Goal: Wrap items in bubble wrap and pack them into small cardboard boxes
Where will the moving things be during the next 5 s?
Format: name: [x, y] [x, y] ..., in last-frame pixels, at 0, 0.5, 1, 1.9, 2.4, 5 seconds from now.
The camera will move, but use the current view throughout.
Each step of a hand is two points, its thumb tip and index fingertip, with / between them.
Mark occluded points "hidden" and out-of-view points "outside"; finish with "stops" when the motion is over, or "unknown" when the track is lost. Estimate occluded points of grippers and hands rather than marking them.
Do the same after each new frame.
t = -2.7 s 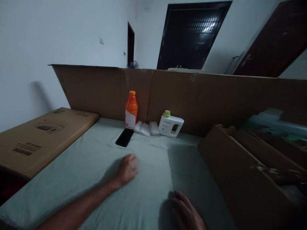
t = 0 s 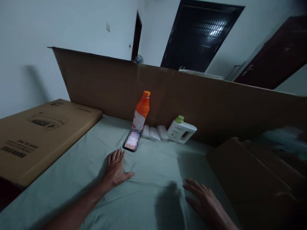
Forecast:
bunch of bubble wrap pieces: hidden hidden hidden outside outside [281, 225]
left hand: [130, 172]/[124, 151] outside outside outside outside [300, 219]/[265, 196]

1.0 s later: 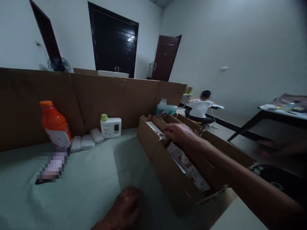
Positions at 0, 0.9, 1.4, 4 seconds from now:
bunch of bubble wrap pieces: hidden [176, 152] [179, 156] [148, 159]
left hand: [137, 207]/[142, 203] [139, 196]/[143, 196] [154, 191]/[158, 191] [146, 151]/[143, 147]
right hand: [166, 133]/[163, 135] [179, 169]/[174, 165] [181, 176]/[177, 174] [168, 129]/[169, 127]

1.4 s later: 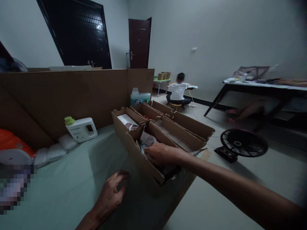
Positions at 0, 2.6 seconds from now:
bunch of bubble wrap pieces: [148, 141] [111, 153]
left hand: [126, 181]/[131, 179] [104, 146]/[108, 141]
right hand: [149, 160]/[148, 158] [140, 117]/[141, 115]

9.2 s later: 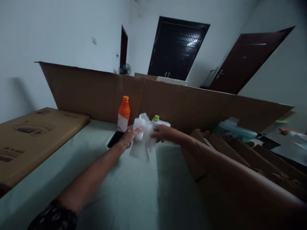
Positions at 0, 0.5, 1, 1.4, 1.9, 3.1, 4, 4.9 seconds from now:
small open cardboard box with snack packets: [235, 198] [235, 198] [235, 198] [235, 198] [235, 198] [213, 226] [154, 177] hidden
bunch of bubble wrap pieces: [142, 135] [135, 129] [139, 129] [136, 128] stops
rectangular bubble wrap sheet: hidden [173, 142] [156, 128] [144, 119] stops
left hand: [143, 128]/[142, 129] [128, 141]/[127, 131] [136, 143]/[133, 133] [138, 139]/[134, 130] [120, 142]/[115, 132] [123, 173]/[124, 159] [126, 183]/[129, 171] unknown

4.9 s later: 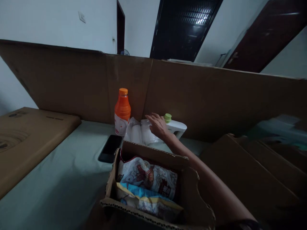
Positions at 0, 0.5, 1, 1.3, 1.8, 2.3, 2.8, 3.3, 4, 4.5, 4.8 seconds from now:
small open cardboard box with snack packets: hidden hidden [154, 183] [152, 169] [152, 164] stops
rectangular bubble wrap sheet: [148, 123] [192, 172] [209, 184] [196, 181] outside outside outside outside outside outside outside
right hand: [151, 125]/[145, 118] [201, 173]/[199, 171] [176, 210]/[174, 183] [196, 194]/[184, 169] outside/[197, 213] outside/[199, 221] outside outside outside outside outside

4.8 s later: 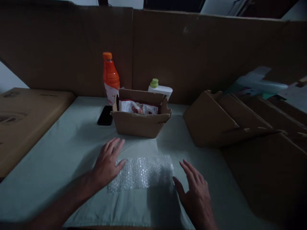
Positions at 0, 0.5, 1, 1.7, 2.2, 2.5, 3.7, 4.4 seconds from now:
small open cardboard box with snack packets: [140, 115] [140, 115] [146, 120] [142, 112] stops
rectangular bubble wrap sheet: [142, 173] [136, 162] [136, 162] [139, 173] [136, 173] [138, 182] [131, 171] [130, 169]
left hand: [125, 158]/[126, 141] [117, 133]/[111, 118] [125, 136]/[125, 132] [118, 188]/[127, 178] [112, 160]/[115, 158] [131, 150]/[134, 134] [124, 180]/[128, 168] [122, 166]/[122, 159]
right hand: [174, 175]/[175, 162] [165, 142]/[167, 129] [159, 140]/[161, 142] [157, 180]/[151, 174] [163, 180]/[162, 175] [155, 212]/[152, 194] [147, 180]/[142, 173] [138, 166]/[136, 165]

